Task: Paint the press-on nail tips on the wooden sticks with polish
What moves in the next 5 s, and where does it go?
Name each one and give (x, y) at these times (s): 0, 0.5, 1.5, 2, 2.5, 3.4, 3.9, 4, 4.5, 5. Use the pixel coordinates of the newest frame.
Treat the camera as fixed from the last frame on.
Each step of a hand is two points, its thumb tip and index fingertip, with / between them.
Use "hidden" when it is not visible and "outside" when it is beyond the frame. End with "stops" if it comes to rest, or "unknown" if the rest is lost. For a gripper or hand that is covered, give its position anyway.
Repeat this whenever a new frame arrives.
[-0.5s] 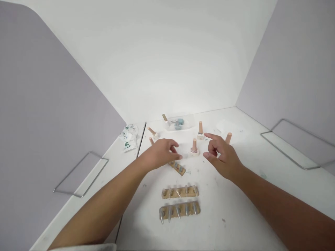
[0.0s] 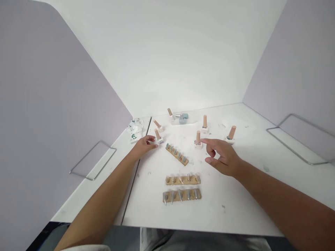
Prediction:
white bottle of green polish: (160, 141) (163, 147) (174, 166) (170, 167) (169, 165) (173, 164) (157, 143) (156, 142) (157, 141) (159, 142)
peach brush cap of green polish: (157, 134) (163, 139) (187, 160) (187, 162) (188, 159) (186, 160) (161, 133) (157, 132) (155, 133) (155, 135)
right hand: (206, 156)/(199, 143) (205, 154)/(198, 143) (196, 167)/(190, 158) (197, 166)/(192, 163) (197, 163)/(191, 160) (194, 166)/(187, 156) (193, 169)/(185, 157) (194, 168)/(186, 157) (199, 164)/(192, 159) (206, 168)/(207, 171)

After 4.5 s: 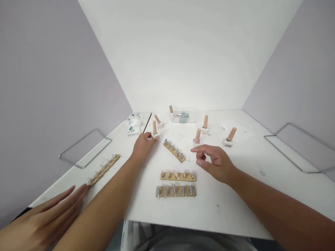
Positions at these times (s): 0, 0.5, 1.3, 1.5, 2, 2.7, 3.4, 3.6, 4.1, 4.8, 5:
wooden stick with blue nail tips: (174, 151) (174, 151) (176, 154) (176, 156) (177, 160) stops
wooden stick with clear nail tips: (104, 170) (104, 170) (104, 170) (104, 170) (104, 170) (104, 170) (108, 169) (106, 170) (172, 226) (175, 214) (175, 214)
left hand: (155, 138)/(152, 136) (156, 141)/(153, 138) (163, 152)/(165, 146) (161, 156)/(162, 151) (159, 165)/(161, 161) (88, 183)/(81, 176) (100, 182)/(95, 179) (94, 188)/(91, 184) (150, 234)/(155, 226) (153, 216)/(154, 208) (151, 216)/(154, 206)
right hand: (197, 160)/(191, 155) (203, 167)/(204, 170) (191, 161)/(198, 162) (192, 161)/(199, 162) (197, 160)/(204, 163) (204, 165)/(206, 165) (206, 166)/(205, 165) stops

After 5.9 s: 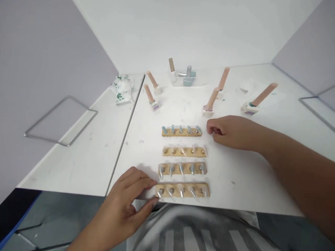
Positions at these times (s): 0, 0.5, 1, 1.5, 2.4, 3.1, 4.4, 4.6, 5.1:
left hand: (152, 194)/(158, 186) (154, 195)/(158, 185) (155, 195)/(159, 183) (155, 194)/(159, 183) (155, 194)/(160, 183) (155, 193)/(159, 182) (154, 200)/(155, 173) (154, 199)/(157, 171) (155, 199)/(158, 172)
right hand: (218, 137)/(215, 137) (218, 137)/(217, 137) (217, 137)/(216, 135) (219, 138)/(217, 136) (218, 137)/(217, 136) (218, 137)/(217, 136) (222, 157)/(223, 144) (216, 166)/(223, 155) (210, 165)/(221, 155)

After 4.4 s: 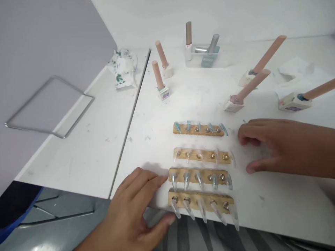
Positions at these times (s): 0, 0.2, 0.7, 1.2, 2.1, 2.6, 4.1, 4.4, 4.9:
wooden stick with pale pink nail tips: (203, 156) (203, 156) (203, 156) (203, 156) (203, 156) (203, 156) (201, 145) stops
wooden stick with silver nail tips: (199, 177) (199, 177) (200, 176) (200, 174) (203, 175) (204, 173) (202, 157) stops
left hand: (164, 208)/(166, 179) (164, 207)/(168, 177) (165, 208)/(170, 178) (166, 204)/(170, 176) (166, 203)/(171, 174) (167, 204)/(172, 172) (168, 198)/(167, 155) (168, 195)/(165, 151) (172, 196)/(167, 151)
right hand: (244, 162)/(248, 146) (237, 172)/(248, 160) (230, 171)/(247, 161) (228, 174)/(251, 159) (232, 170)/(253, 160) (230, 167)/(253, 158) (226, 151)/(251, 146) stops

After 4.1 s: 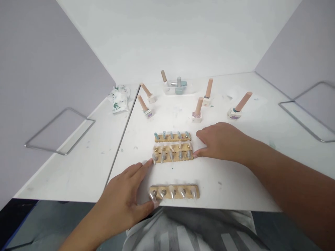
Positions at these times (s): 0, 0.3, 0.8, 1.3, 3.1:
left hand: (152, 198)/(151, 161) (152, 195)/(150, 158) (155, 195)/(151, 158) (155, 195)/(151, 157) (150, 184)/(149, 175)
right hand: (195, 153)/(211, 147) (194, 151)/(210, 146) (194, 151)/(210, 148) (196, 153)/(210, 148) (217, 145)/(219, 145)

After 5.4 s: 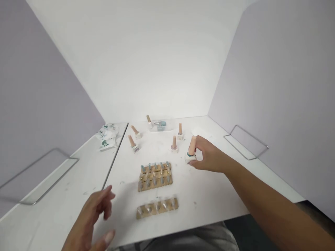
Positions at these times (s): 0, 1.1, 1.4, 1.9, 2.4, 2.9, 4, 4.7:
white bottle of dark teal polish: (191, 158) (139, 209) (140, 209) (144, 205) (145, 171) (141, 172) (130, 164) (129, 159)
peach brush cap of dark teal polish: (193, 145) (143, 178) (146, 179) (151, 178) (159, 156) (171, 159) (167, 195) (158, 211)
left hand: (105, 217)/(107, 188) (134, 233)/(134, 203) (134, 240)/(133, 197) (143, 219)/(138, 202) (143, 180)/(142, 169) (140, 179)/(142, 172) (128, 168)/(134, 161) (125, 161)/(130, 157)
right hand: (191, 162)/(196, 157) (137, 227)/(142, 207) (138, 227)/(142, 207) (135, 232)/(145, 203) (164, 183)/(159, 152) (165, 160)/(163, 158) (160, 192)/(153, 192) (155, 210)/(149, 208)

